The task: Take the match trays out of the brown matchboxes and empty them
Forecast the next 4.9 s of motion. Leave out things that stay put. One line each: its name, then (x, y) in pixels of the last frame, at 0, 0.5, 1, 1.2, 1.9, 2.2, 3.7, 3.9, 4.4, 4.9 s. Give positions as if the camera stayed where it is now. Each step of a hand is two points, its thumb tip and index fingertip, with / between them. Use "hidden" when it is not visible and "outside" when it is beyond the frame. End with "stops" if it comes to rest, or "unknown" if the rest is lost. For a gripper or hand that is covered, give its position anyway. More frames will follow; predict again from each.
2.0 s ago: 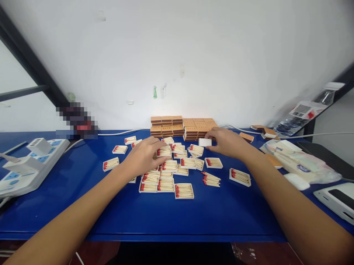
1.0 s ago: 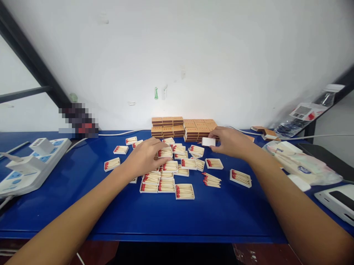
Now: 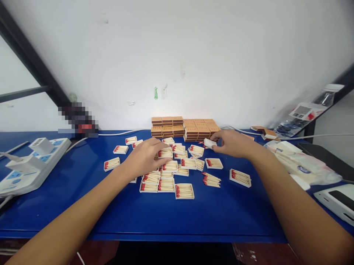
white match tray: (210, 143) (209, 141) (209, 140) (210, 139) (207, 137) (208, 140) (229, 138) hidden hidden hidden
left hand: (169, 159)/(169, 148) (170, 159)/(169, 149) (169, 159)/(169, 149) (169, 160)/(169, 149) (165, 154)/(163, 143) (163, 153)/(161, 143) (167, 156)/(165, 147) (169, 158)/(166, 149) (168, 156)/(166, 146) (166, 155)/(165, 145)
right hand: (213, 147)/(211, 144) (212, 146)/(209, 144) (212, 142)/(208, 143) (212, 142)/(208, 143) (208, 141)/(206, 141) (208, 141)/(206, 141) (226, 141)/(231, 142) (214, 148)/(214, 144) (213, 146)/(215, 148) (214, 145)/(214, 147)

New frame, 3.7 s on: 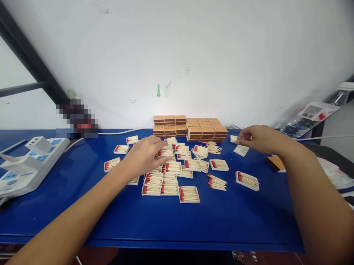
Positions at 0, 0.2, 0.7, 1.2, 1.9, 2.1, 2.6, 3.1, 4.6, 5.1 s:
right hand: (231, 141)/(237, 143) (219, 149)/(219, 144) (217, 147)/(219, 148) (219, 145)/(219, 147) (216, 147)/(216, 149) (216, 143)/(217, 146) (221, 144)/(223, 146) (219, 145)/(218, 148) (212, 143)/(213, 145) (215, 142)/(215, 145)

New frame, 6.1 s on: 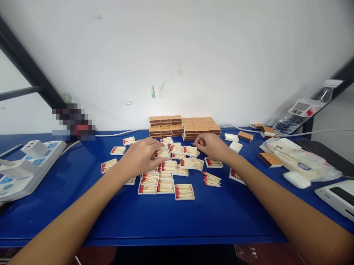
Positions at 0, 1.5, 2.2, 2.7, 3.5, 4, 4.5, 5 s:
right hand: (196, 143)/(198, 147) (203, 149)/(207, 151) (217, 146)/(215, 147) (217, 142)/(220, 144) (218, 143)/(218, 144) (216, 143)/(216, 145) (212, 142)/(212, 144) (195, 136)/(212, 148)

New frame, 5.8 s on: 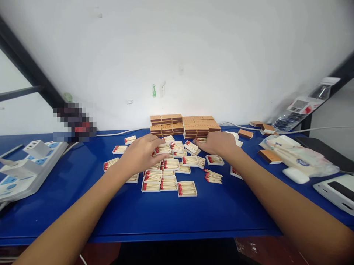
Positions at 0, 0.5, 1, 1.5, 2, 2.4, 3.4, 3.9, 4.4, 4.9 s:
brown matchbox: hidden hidden hidden (214, 131) (214, 131) (214, 131) (213, 134) (217, 149) stops
right hand: (192, 139)/(208, 143) (192, 138)/(207, 143) (191, 137)/(206, 143) (220, 127)/(225, 126) (220, 121)/(218, 124) (217, 120)/(216, 125) (214, 124)/(215, 128) (210, 128)/(212, 126) (213, 124)/(212, 123) (221, 124)/(223, 125)

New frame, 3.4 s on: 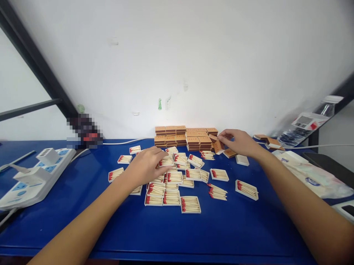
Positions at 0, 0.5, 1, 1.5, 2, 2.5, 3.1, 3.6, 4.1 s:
brown matchbox: (213, 137) (213, 136) (213, 136) (222, 138) (221, 140) (217, 142) (216, 144) (216, 144) hidden
brown matchbox: (230, 152) (230, 152) (230, 152) (230, 152) (230, 152) (230, 152) (231, 145) (224, 140) (218, 142)
brown matchbox: (217, 146) (221, 162) stops
right hand: (218, 137)/(219, 140) (214, 140)/(216, 138) (217, 136)/(216, 135) (225, 136)/(227, 137) (218, 135)/(221, 140) (215, 138)/(223, 140) (224, 146)/(233, 145) (219, 139)/(230, 141) (220, 140)/(226, 146)

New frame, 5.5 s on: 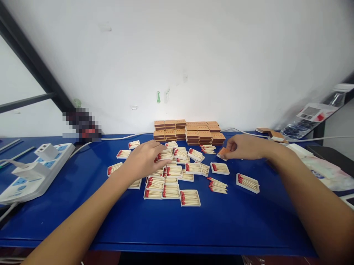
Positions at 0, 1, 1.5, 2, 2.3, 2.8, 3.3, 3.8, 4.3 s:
white tray of red-tipped matches: (165, 155) (178, 142) (193, 145) (196, 143) (197, 144) (200, 144) (199, 144) (192, 144) (157, 148)
brown matchbox: (223, 153) (215, 132) (217, 132) (218, 132) stops
left hand: (170, 160)/(167, 151) (185, 148)/(178, 145) (196, 150)/(187, 149) (200, 148)/(190, 147) (202, 148)/(191, 147) (204, 148)/(193, 147) (204, 149)/(193, 147) (197, 149)/(190, 144) (165, 155)/(161, 149)
right hand: (221, 156)/(229, 155) (219, 133)/(222, 133) (220, 139)/(222, 138) (215, 141)/(223, 139) (209, 139)/(223, 136) (208, 139)/(220, 136) (208, 139)/(221, 135) (215, 137)/(229, 130) (196, 147)/(195, 148)

